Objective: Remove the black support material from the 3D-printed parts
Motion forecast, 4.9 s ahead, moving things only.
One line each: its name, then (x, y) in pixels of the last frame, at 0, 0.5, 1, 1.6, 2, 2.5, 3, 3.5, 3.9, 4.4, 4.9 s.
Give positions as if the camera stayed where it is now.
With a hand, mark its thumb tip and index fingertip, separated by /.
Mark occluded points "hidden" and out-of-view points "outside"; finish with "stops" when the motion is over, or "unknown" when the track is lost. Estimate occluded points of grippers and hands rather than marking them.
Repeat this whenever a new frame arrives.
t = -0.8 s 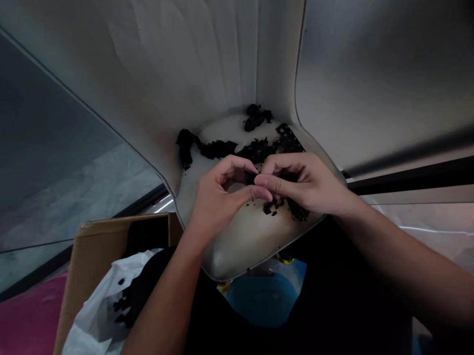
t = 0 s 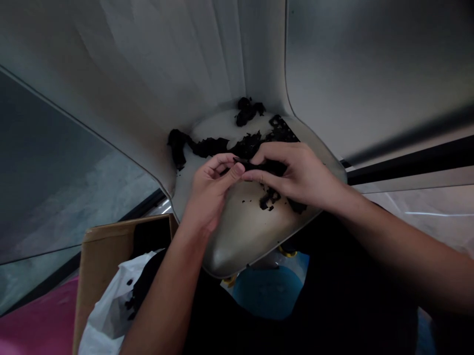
ragged black perforated scrap: (259, 169) (269, 183) (264, 181) (259, 175) (253, 183) (248, 185) (247, 185) (251, 175) (247, 183) stops
large black perforated sheet: (285, 158) (289, 153) (286, 168) (287, 182) (283, 191) (276, 167) (270, 166) (276, 184) (277, 167) (278, 166) (280, 163)
small black round part: hidden hidden (209, 186) (215, 199) (185, 194) (185, 194) (185, 194) (185, 194) (188, 191) (192, 189) (211, 204)
small black round part: hidden hidden hidden hidden (241, 192) (235, 197) (233, 202) (219, 203) (214, 198) (209, 193) hidden
left hand: (255, 164)/(237, 161) (246, 180)/(241, 186) (218, 170)/(221, 184) (222, 201)/(222, 199) (240, 202)/(228, 187) (253, 200)/(235, 201) (249, 211)/(233, 200) (224, 206)/(229, 205) (215, 202)/(212, 193) (198, 189)/(202, 185) (221, 208)/(225, 200)
right hand: (242, 175)/(255, 174) (247, 193)/(258, 199) (261, 192)/(278, 197) (247, 189)/(258, 184) (238, 196)/(249, 193) (227, 199)/(249, 194) (227, 208)/(237, 196) (237, 184)/(251, 180) (242, 193)/(248, 190) (242, 194)/(244, 192) (246, 197)/(245, 192)

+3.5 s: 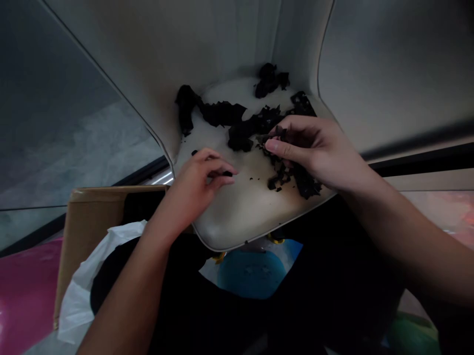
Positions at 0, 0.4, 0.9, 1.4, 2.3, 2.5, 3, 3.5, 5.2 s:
ragged black perforated scrap: (274, 141) (264, 154) (262, 155) (265, 157) (268, 152) (276, 153) (295, 147) (280, 147) (213, 160)
large black perforated sheet: (302, 153) (303, 137) (304, 135) (305, 133) (300, 174) (304, 164) (306, 156) (308, 150) (301, 126)
small black round part: (194, 152) (196, 153) (198, 154) (218, 174) (215, 166) stops
left hand: (232, 178)/(237, 177) (220, 174)/(219, 163) (203, 158)/(208, 155) (226, 181)/(231, 174) (272, 166)/(259, 154) (268, 161)/(264, 156) (297, 140)/(290, 157) (317, 144)/(298, 148) unknown
right hand: (258, 146)/(270, 150) (257, 163)/(262, 162) (256, 165)/(257, 164) (259, 169)/(257, 164) (273, 138)/(266, 107) (315, 109)/(282, 115) (293, 162)/(297, 146) (294, 162)/(301, 146) (265, 187)/(268, 172)

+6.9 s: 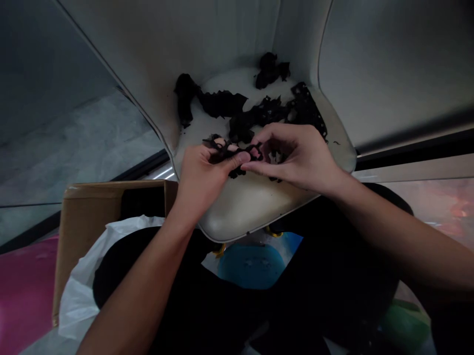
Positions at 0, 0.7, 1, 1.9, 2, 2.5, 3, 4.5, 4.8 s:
ragged black perforated scrap: (231, 155) (255, 146) (256, 150) (185, 147) (177, 147) (191, 151) (210, 148) (200, 144) (157, 136)
small black round part: hidden hidden hidden (298, 123) (265, 144) hidden hidden hidden (227, 145)
left hand: (259, 149)/(244, 157) (268, 128)/(258, 143) (268, 134)/(262, 147) unknown
right hand: (243, 174)/(254, 159) (255, 169)/(278, 160) (263, 169)/(270, 153) (283, 132)/(295, 114) (256, 155)/(261, 139) (213, 168)/(217, 154) (212, 162)/(229, 152) (264, 161)/(257, 154) (257, 161)/(249, 144)

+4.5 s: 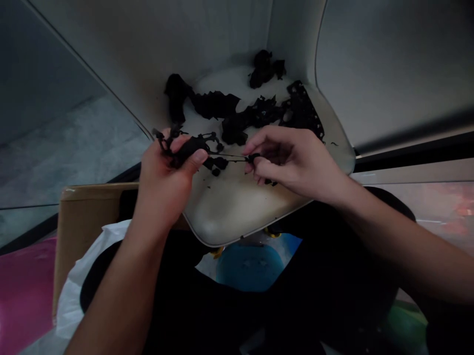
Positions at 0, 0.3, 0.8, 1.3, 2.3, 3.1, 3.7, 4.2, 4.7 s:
ragged black perforated scrap: (187, 150) (141, 142) (174, 152) (192, 157) (228, 161) (183, 148) (133, 136) (156, 129) (239, 136)
small black round part: (253, 158) (249, 159) (213, 163) hidden hidden hidden (208, 172) stops
small black round part: hidden hidden hidden hidden hidden (258, 145) (235, 159) (225, 166) (231, 173)
left hand: (207, 153)/(178, 155) (161, 133)/(132, 142) (203, 164)/(174, 142) (221, 165)/(193, 151) (252, 168)/(222, 162) (204, 153)/(160, 170) (172, 135)/(140, 141) (186, 132)/(172, 123) (251, 137)/(245, 142)
right hand: (254, 166)/(246, 159) (248, 167)/(239, 148) (209, 169)/(214, 157) (194, 173)/(215, 168) (239, 195)/(245, 169) (257, 141)/(271, 144) (228, 164)/(234, 157) (216, 181)/(224, 163) (232, 149)/(234, 105)

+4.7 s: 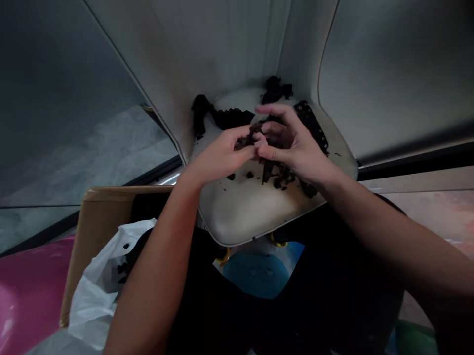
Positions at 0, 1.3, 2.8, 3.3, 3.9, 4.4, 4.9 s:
ragged black perforated scrap: (259, 143) (251, 139) hidden hidden (268, 111) stops
long black strip: (221, 117) (221, 117) (221, 117) (225, 108) (270, 51) (323, 89) (275, 146)
left hand: (268, 145)/(263, 149) (250, 162)/(237, 152) (244, 156)/(242, 156) (209, 143)/(227, 139) (226, 142)/(220, 119) (185, 128)/(192, 127) (252, 140)/(253, 134)
right hand: (255, 153)/(254, 119) (247, 149)/(249, 147) (240, 128)/(239, 104) (244, 104)/(250, 107) (285, 45)/(291, 41) (382, 10)/(336, 48) (260, 161)/(262, 151)

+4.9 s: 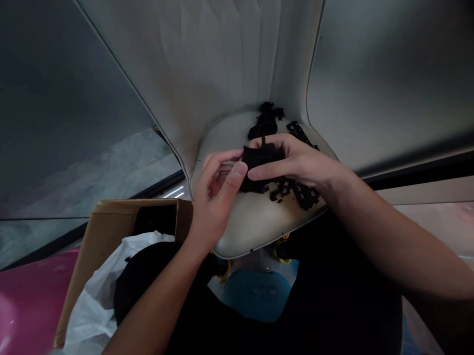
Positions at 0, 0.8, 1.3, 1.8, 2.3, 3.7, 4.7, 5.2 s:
long black strip: (259, 166) (253, 181) (258, 188) (260, 183) (268, 185) (258, 196) (257, 194) (264, 198)
left hand: (242, 161)/(244, 154) (237, 179)/(235, 172) (246, 181)/(242, 182) (243, 171)/(247, 182) (278, 200)/(262, 183) (269, 188)/(249, 183) (269, 190)/(242, 183) (287, 212)/(266, 200)
right hand: (248, 178)/(251, 169) (241, 183)/(248, 176) (246, 199)/(249, 189) (257, 185)/(255, 181) (272, 189)/(264, 187) (255, 187)/(264, 189) (249, 202)/(265, 194) (253, 202)/(284, 207)

